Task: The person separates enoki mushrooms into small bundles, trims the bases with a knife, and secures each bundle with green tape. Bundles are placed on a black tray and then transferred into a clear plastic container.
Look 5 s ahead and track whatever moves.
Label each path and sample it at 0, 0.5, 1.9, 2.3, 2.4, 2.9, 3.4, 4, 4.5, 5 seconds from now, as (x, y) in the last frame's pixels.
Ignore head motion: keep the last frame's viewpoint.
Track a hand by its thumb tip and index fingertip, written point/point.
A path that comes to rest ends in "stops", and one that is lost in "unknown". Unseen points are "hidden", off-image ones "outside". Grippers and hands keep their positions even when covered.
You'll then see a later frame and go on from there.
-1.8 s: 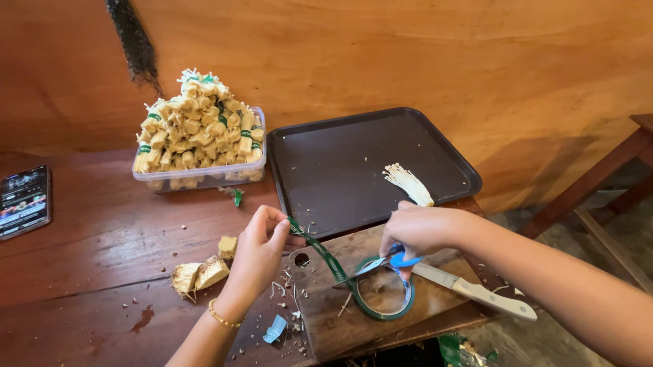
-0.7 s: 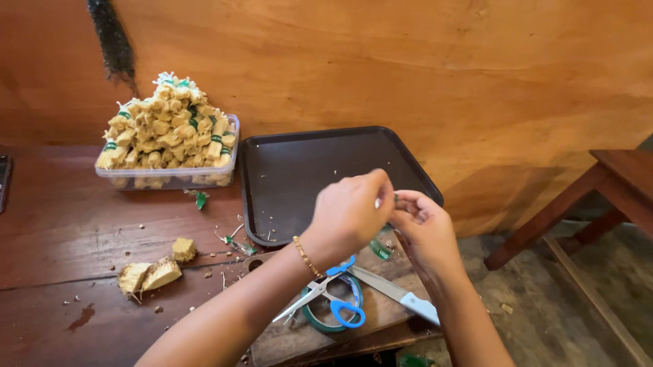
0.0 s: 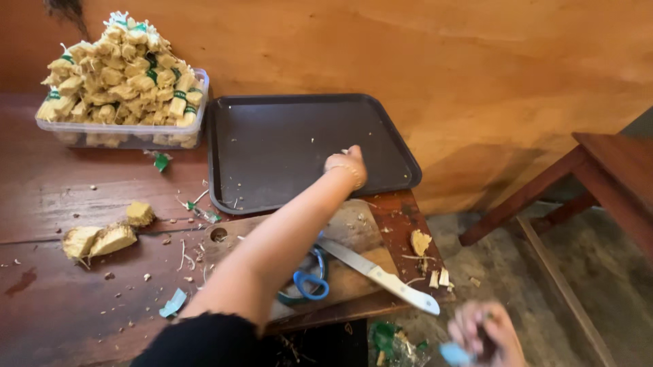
strip of green tape: (459, 353) (385, 352) (310, 264) (318, 308) (321, 315) (297, 331) (282, 248) (286, 245) (302, 281) (299, 279)
bundle of white enoki mushrooms: (346, 153) (314, 158) (340, 249) (357, 296) (360, 318) (346, 335) (310, 226) (309, 213) (311, 322) (322, 314)
left hand: (357, 177)/(353, 159) (326, 192)/(310, 178) (298, 263)/(318, 255) (298, 292)/(320, 276) (307, 301)/(316, 291) (296, 301)/(306, 297) (280, 222)/(284, 214) (270, 207)/(270, 212) (285, 304)/(287, 295) (293, 283)/(289, 271)
right hand: (495, 315)/(484, 312) (388, 328)/(384, 323) (323, 275)/(346, 262) (336, 330)/(358, 281) (339, 329)/(354, 290) (353, 327)/(353, 312) (366, 247)/(295, 253) (299, 294)/(302, 282) (327, 256)/(321, 249) (311, 288)/(298, 275)

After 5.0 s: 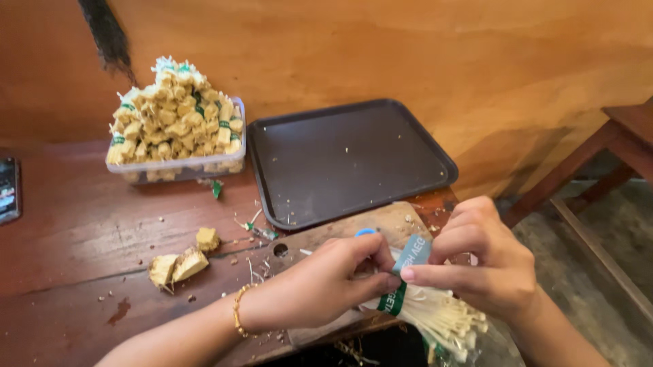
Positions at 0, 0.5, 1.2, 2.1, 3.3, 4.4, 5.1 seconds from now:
strip of green tape: (402, 277) (384, 257) (388, 249) (372, 249) (389, 249) (361, 262) hidden
bundle of white enoki mushrooms: (423, 308) (388, 269) (400, 257) (382, 254) (398, 252) (384, 254) (123, 60)
left hand: (393, 282)/(384, 271) (384, 251)/(372, 254) (385, 256)/(379, 246) (368, 262)/(373, 241) (373, 241)/(375, 243) (357, 263)/(352, 264) (141, 74)/(116, 62)
right hand: (417, 284)/(411, 273) (397, 287)/(391, 267) (395, 264)/(395, 245) (385, 264)/(376, 238) (409, 268)/(393, 236) (370, 267)/(367, 253) (397, 245)/(393, 230)

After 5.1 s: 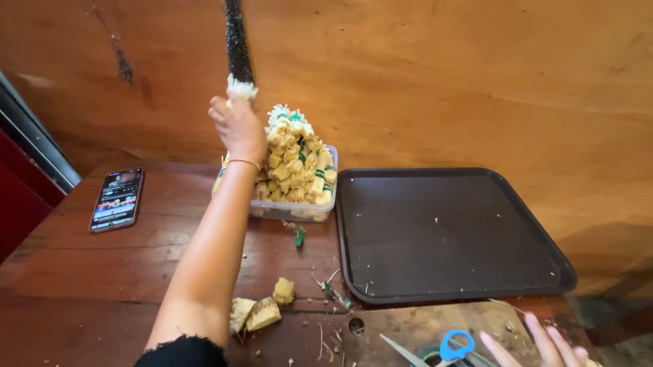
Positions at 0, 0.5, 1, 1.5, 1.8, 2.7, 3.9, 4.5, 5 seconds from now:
blue-handled scissors: (441, 359) (441, 359) (441, 359) (416, 359) (420, 360) (231, 325) stops
roll of green tape: (441, 363) (441, 363) (441, 363) outside outside (252, 336) stops
bundle of white enoki mushrooms: (240, 96) (256, 133) hidden hidden hidden hidden hidden hidden hidden
clump of cut mushroom bases: (260, 310) (260, 310) (260, 310) (266, 300) (260, 299) outside outside outside outside
green and clear wrapper scrap: (337, 296) (337, 296) (337, 296) (337, 296) (337, 296) (319, 275) outside hidden hidden
left hand: (251, 110)/(233, 97) (252, 116)/(237, 100) outside/(97, 359) (279, 325)/(286, 290) (265, 309)/(263, 296) outside (482, 354)/(488, 347) outside outside
right hand: (490, 345)/(488, 326) (459, 344)/(465, 310) outside outside/(407, 345) outside/(417, 349) (321, 321)/(312, 296) outside outside outside

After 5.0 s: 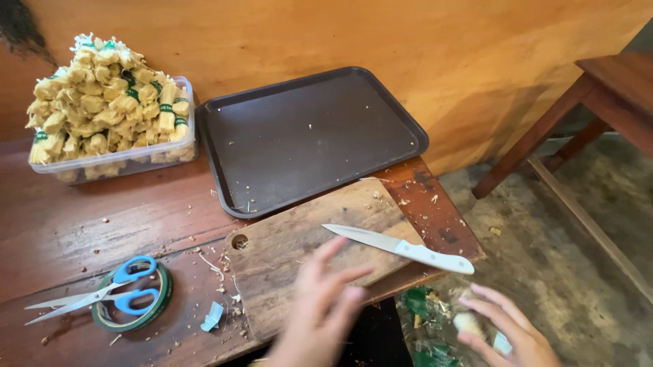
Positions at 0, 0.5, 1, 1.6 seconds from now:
light blue tape scrap: (212, 316) (212, 316) (218, 321) (184, 342)
left hand: (350, 301)/(357, 275) (133, 307)/(141, 303) (187, 331)/(189, 300) outside/(194, 355)
right hand: (463, 333)/(465, 300) (370, 183)/(371, 168) (448, 260)/(458, 221) (407, 261)/(407, 238)

